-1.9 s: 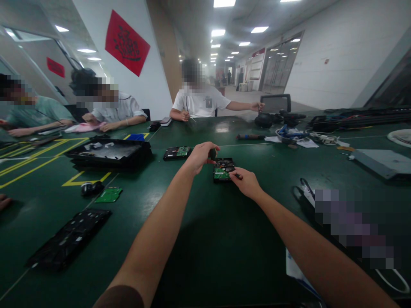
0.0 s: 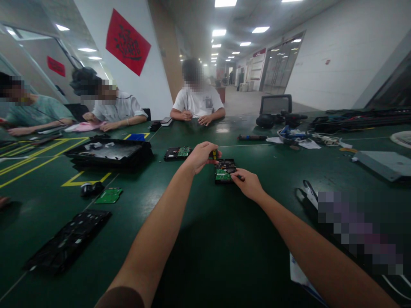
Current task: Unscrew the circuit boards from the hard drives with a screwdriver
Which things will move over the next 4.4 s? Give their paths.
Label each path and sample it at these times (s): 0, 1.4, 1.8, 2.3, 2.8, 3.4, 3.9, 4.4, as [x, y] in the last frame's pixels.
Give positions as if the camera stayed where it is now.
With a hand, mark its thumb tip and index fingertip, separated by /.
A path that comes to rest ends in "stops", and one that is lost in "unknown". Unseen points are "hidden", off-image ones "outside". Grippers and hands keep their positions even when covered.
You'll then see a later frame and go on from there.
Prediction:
left hand: [219, 146]/[218, 148] [216, 146]/[219, 150] [217, 146]/[217, 149] [217, 146]/[218, 148] [221, 149]/[222, 155] [218, 149]/[218, 154] [218, 148]/[222, 152] [223, 150]/[224, 153]

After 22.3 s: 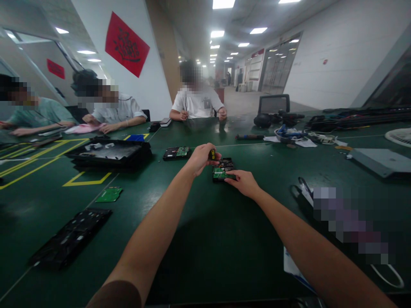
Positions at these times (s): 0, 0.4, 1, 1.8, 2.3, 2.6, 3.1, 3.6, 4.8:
black and yellow screwdriver: [212, 156] [211, 155] [211, 155] [212, 156] [211, 155] [210, 155] [210, 155] [213, 156] [205, 150]
left hand: [215, 146]/[217, 149] [216, 146]/[217, 148] [215, 146]/[217, 149] [215, 147]/[218, 150] [214, 146]/[216, 149] [213, 145]/[215, 147] [214, 146]/[217, 149] [216, 147]/[217, 149] [207, 134]/[209, 141]

